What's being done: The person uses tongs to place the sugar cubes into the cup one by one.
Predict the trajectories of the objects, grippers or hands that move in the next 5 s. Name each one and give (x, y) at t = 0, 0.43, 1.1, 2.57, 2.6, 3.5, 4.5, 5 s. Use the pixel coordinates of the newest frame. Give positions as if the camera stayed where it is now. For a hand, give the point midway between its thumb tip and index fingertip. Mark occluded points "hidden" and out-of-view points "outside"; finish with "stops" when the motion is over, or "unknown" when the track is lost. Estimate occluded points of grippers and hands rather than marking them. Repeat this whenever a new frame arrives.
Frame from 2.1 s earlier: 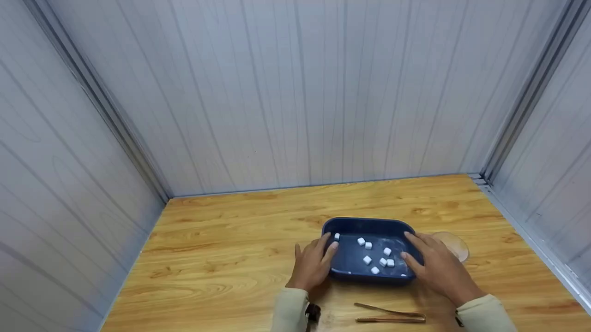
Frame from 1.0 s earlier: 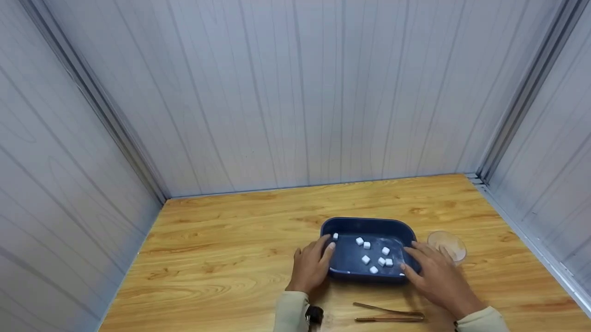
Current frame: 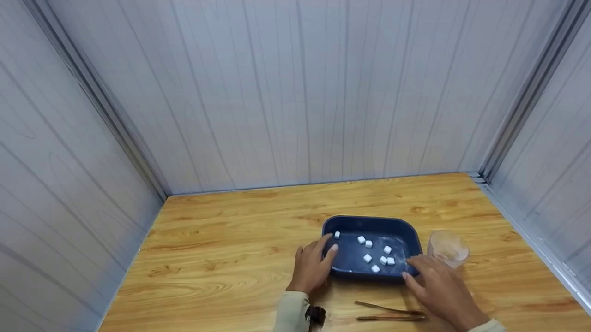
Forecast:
right hand: (402, 266) (399, 272) (400, 286) (398, 316) stops

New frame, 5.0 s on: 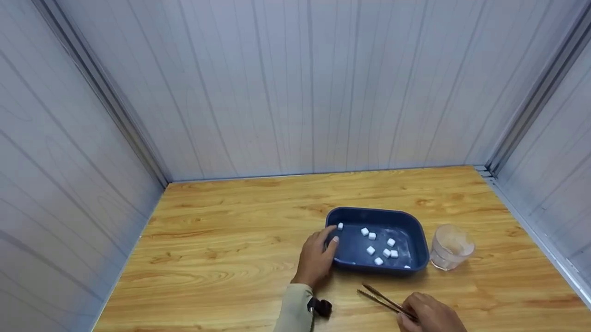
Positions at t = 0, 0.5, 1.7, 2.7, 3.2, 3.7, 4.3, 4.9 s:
metal tongs: (388, 303) (387, 301) (397, 293) (406, 280) (409, 274) (411, 272) stops
right hand: (399, 312) (396, 308) (405, 301) (413, 289) (416, 283) (417, 281) (417, 279) (416, 275)

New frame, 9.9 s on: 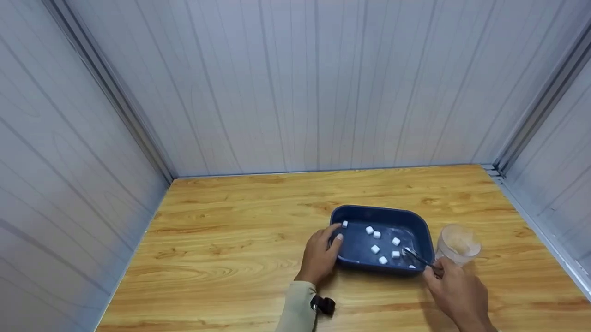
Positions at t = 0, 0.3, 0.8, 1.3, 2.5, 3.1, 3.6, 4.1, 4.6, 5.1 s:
metal tongs: (423, 261) (426, 260) (429, 259) (436, 257) (467, 249) stops
white sugar cube: (406, 250) (408, 249) (411, 246) (417, 242) (447, 230) (452, 235) (450, 240) stops
right hand: (428, 268) (430, 267) (434, 267) (441, 264) (472, 257) stops

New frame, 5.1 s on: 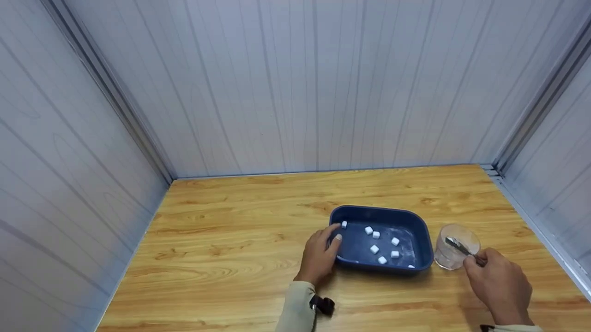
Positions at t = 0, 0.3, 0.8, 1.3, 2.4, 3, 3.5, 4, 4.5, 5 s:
metal tongs: (466, 251) (466, 251) (466, 251) (469, 255) (456, 255) (431, 257) (419, 262) (414, 264) stops
right hand: (471, 260) (470, 260) (469, 258) (471, 264) (458, 262) (433, 264) (424, 271) (417, 269) stops

